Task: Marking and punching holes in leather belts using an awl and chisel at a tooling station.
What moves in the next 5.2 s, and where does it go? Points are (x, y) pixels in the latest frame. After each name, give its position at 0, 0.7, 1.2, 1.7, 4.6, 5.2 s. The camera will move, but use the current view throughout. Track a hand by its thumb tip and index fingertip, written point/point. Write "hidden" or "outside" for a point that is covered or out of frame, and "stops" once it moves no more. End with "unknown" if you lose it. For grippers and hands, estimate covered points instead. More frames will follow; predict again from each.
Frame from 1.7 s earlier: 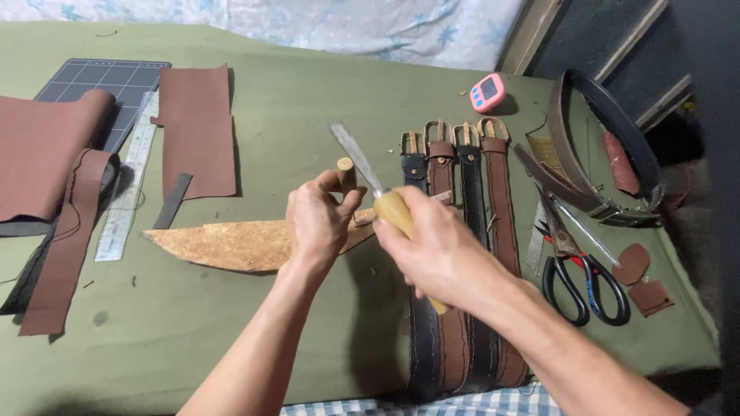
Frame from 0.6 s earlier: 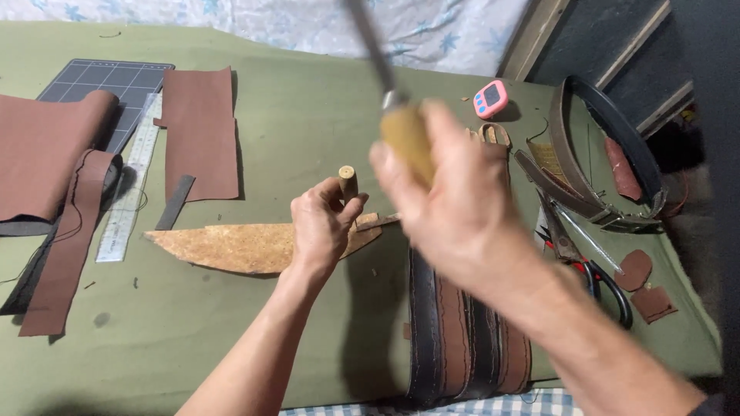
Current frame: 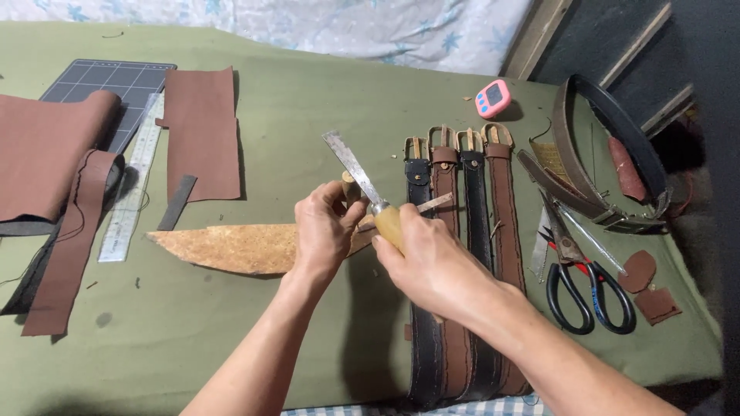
chisel with yellow wooden handle: (386, 220) (388, 198) (383, 224) (389, 202) (454, 217) (450, 217)
awl with wooden handle: (350, 188) (351, 186) (350, 196) (352, 189) (348, 205) (348, 191)
pink digital timer: (493, 98) (493, 98) (493, 98) (493, 98) (526, 113) (530, 116)
right hand: (383, 239)/(396, 232) (404, 199)/(402, 202) (374, 246)/(393, 232) (393, 222)/(402, 222) (549, 115)/(544, 110) (458, 235)/(462, 230)

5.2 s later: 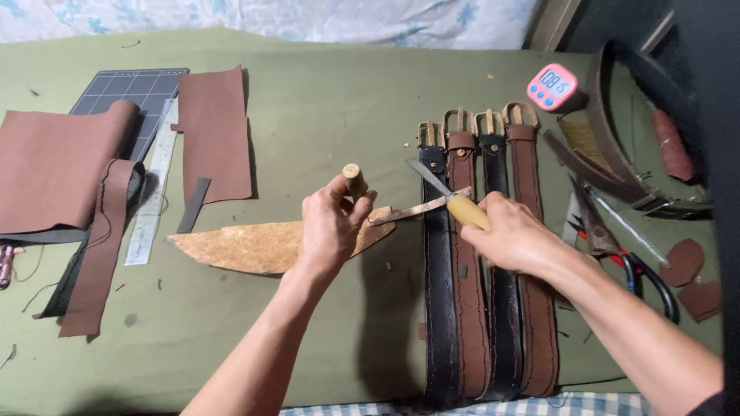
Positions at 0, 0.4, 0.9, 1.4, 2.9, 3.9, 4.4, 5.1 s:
chisel with yellow wooden handle: (462, 208) (391, 201) (431, 94) (387, 221) (442, 251) (422, 287) (423, 245) (396, 246)
awl with wooden handle: (354, 184) (356, 185) (353, 185) (357, 189) (327, 177) (340, 178) (280, 150) (331, 151)
thin tan strip: (419, 208) (419, 208) (419, 208) (419, 208) (419, 208) (380, 190) (287, 64) (310, 29)
left hand: (370, 197)/(359, 204) (370, 196)/(351, 214) (367, 198)/(341, 215) (369, 196)/(352, 216) (350, 180)/(349, 184) (368, 188)/(361, 192) (258, 136)/(280, 149) (308, 143)/(334, 155)
right hand: (472, 228)/(478, 221) (391, 243)/(404, 187) (412, 169)/(426, 93) (398, 256)/(393, 208) (442, 288)/(449, 273) (428, 314)/(449, 296) (426, 273)/(433, 271) (354, 135)/(353, 127)

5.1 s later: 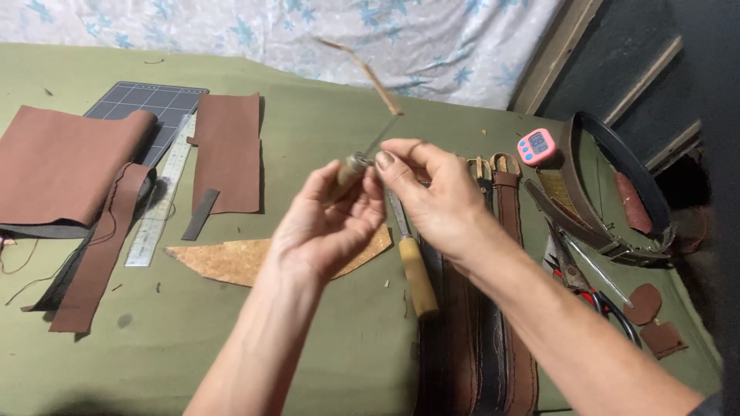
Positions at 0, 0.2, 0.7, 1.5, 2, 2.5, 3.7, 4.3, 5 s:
awl with wooden handle: (354, 169) (384, 174) (419, 209) (406, 193) (431, 201) (429, 199) (420, 243) (419, 245) (414, 249)
thin tan strip: (368, 72) (389, 72) (382, 124) (355, 164) (358, 161) hidden (345, 237) (351, 235) (348, 244)
left hand: (335, 160)/(353, 173) (357, 168)/(388, 183) (370, 135)/(374, 98) (366, 152)/(377, 144) (371, 158)/(386, 148) (373, 161)/(383, 156) (360, 181)/(369, 172) (367, 182)/(371, 178) (369, 188)/(371, 188)
right hand: (379, 157)/(376, 151) (406, 155)/(383, 155) (425, 161)/(410, 187) (403, 192)/(402, 213) (433, 185)/(410, 194) (431, 186)/(402, 191) (406, 202)/(384, 227) (406, 204)/(384, 228) (402, 222)/(385, 241)

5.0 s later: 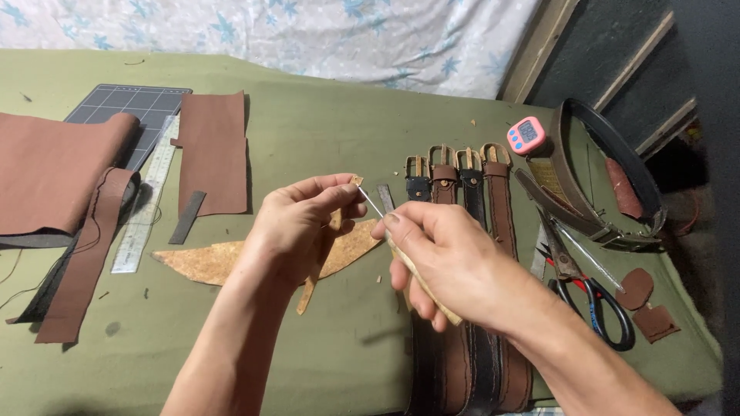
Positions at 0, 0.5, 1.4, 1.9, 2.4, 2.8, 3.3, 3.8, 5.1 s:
awl with wooden handle: (401, 248) (424, 247) (387, 236) (377, 239) (377, 238) (375, 237) (370, 238) (365, 231) (362, 210)
thin tan strip: (324, 252) (339, 251) (281, 259) (277, 260) (277, 260) (276, 260) (277, 260) (277, 260) (291, 257)
left hand: (354, 187)/(357, 187) (342, 256)/(347, 248) (349, 251)/(349, 250) (348, 252)/(348, 251) (349, 251)/(348, 250) (349, 251)/(348, 251) (348, 251)/(347, 251) (343, 253)/(348, 250) (365, 232)/(355, 227)
right hand: (388, 222)/(372, 241) (420, 255)/(421, 234) (395, 241)/(383, 234) (382, 240)/(373, 236) (378, 241)/(373, 240) (377, 240)/(370, 241) (375, 239)/(371, 244) (371, 228)/(376, 235) (382, 195)/(399, 198)

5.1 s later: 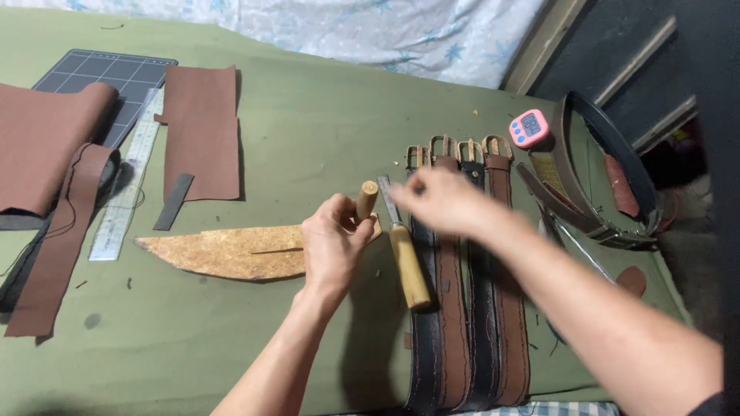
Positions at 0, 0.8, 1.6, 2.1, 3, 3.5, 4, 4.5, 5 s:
chisel with yellow wooden handle: (401, 240) (457, 134) (406, 231) (417, 218) (414, 218) (486, 133) (618, 101) (418, 254) (441, 231)
left hand: (370, 224)/(359, 218) (367, 218)/(352, 224) (367, 224)/(353, 228) (371, 222)/(354, 226) (369, 221)/(354, 227) (368, 223)/(353, 228) (369, 224)/(354, 228) (371, 228)/(359, 229) (373, 240)/(358, 207)
right hand: (394, 187)/(408, 190) (441, 160)/(449, 136) (398, 254)/(403, 264) (405, 239)/(412, 252) (399, 231)/(414, 252) (448, 123)/(449, 148) (536, 108)/(552, 127) (399, 272)/(420, 271) (421, 242)/(432, 241)

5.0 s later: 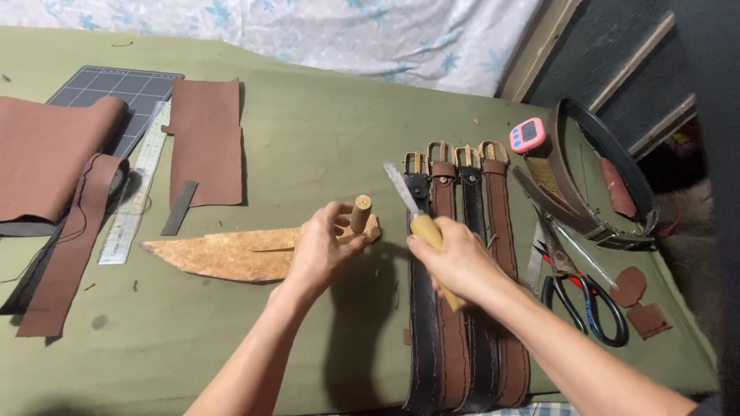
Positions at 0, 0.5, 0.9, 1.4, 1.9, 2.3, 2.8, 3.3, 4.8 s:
chisel with yellow wooden handle: (423, 228) (377, 186) stops
awl with wooden handle: (361, 214) (360, 214) (358, 224) (377, 223) (372, 223) (369, 221) (372, 224) (395, 222) (403, 231)
thin tan strip: (287, 248) (288, 245) (285, 253) (286, 256) (277, 261) (274, 267) (252, 279) (252, 230) (264, 220)
left hand: (368, 244)/(353, 212) (353, 254)/(350, 247) (351, 252)/(344, 240) (357, 248)/(346, 239) (358, 251)/(351, 238) (356, 251)/(348, 239) (352, 241)/(353, 233) (337, 187)/(352, 182) (351, 193)/(370, 187)
right hand: (414, 244)/(425, 243) (398, 212)/(410, 188) (351, 202)/(350, 216) (385, 219)/(387, 213) (375, 223)/(372, 217) (365, 232)/(364, 227) (384, 228)/(378, 216) (395, 242)/(395, 220) (405, 239)/(400, 248)

